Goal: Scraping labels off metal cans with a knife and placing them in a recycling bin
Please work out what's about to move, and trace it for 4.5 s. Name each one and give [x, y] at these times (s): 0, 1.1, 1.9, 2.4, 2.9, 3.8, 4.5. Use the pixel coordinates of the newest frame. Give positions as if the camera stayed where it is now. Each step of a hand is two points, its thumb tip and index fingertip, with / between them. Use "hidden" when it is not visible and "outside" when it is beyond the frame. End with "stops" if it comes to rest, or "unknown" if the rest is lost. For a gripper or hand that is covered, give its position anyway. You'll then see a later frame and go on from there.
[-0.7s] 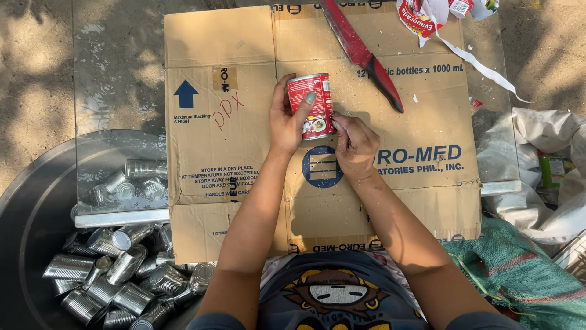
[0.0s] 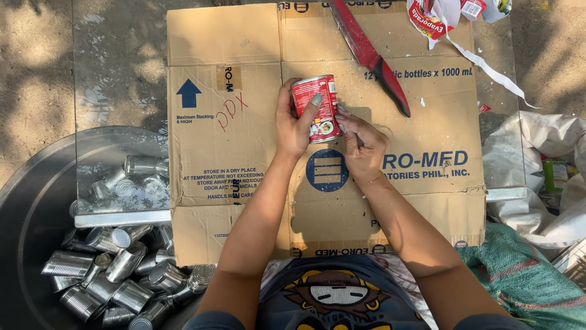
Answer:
right hand: [345, 122]/[336, 119] [343, 132]/[336, 127] [343, 132]/[336, 128] [345, 133]/[340, 130] [345, 133]/[341, 133] stops

